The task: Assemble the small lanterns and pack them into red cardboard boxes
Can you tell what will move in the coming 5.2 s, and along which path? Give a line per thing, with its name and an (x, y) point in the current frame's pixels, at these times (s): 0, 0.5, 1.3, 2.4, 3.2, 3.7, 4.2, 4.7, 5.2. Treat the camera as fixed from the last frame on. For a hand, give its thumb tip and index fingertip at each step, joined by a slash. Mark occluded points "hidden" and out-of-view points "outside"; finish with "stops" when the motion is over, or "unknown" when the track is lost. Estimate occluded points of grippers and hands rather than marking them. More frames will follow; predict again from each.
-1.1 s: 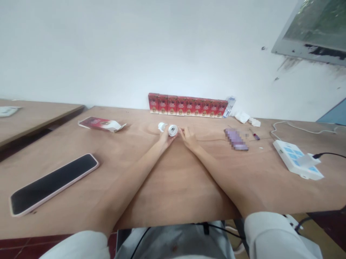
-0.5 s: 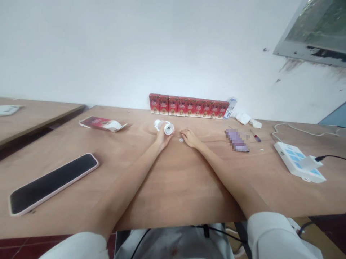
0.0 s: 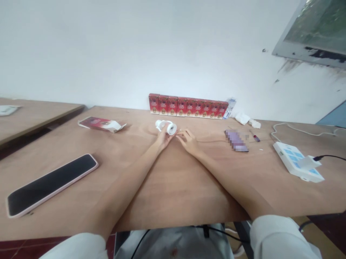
small red screwdriver: (182, 135) (182, 133) (182, 132) (182, 132) (181, 132) (182, 132) (182, 132) (184, 132) (197, 137)
left hand: (169, 124)/(169, 124) (174, 125)/(176, 127) (174, 125)/(177, 126) (173, 125)/(177, 126) (175, 125)/(177, 127) (175, 126)/(177, 127) (175, 126)/(178, 127) (172, 124)/(176, 126) (170, 127)/(162, 122)
right hand: (178, 137)/(177, 136) (179, 132)/(178, 134) (179, 132)/(178, 133) (179, 133)/(178, 131) (180, 133)/(179, 134) (180, 133)/(179, 133) (180, 133)/(179, 133) (181, 132)/(180, 132) (194, 137)/(194, 138)

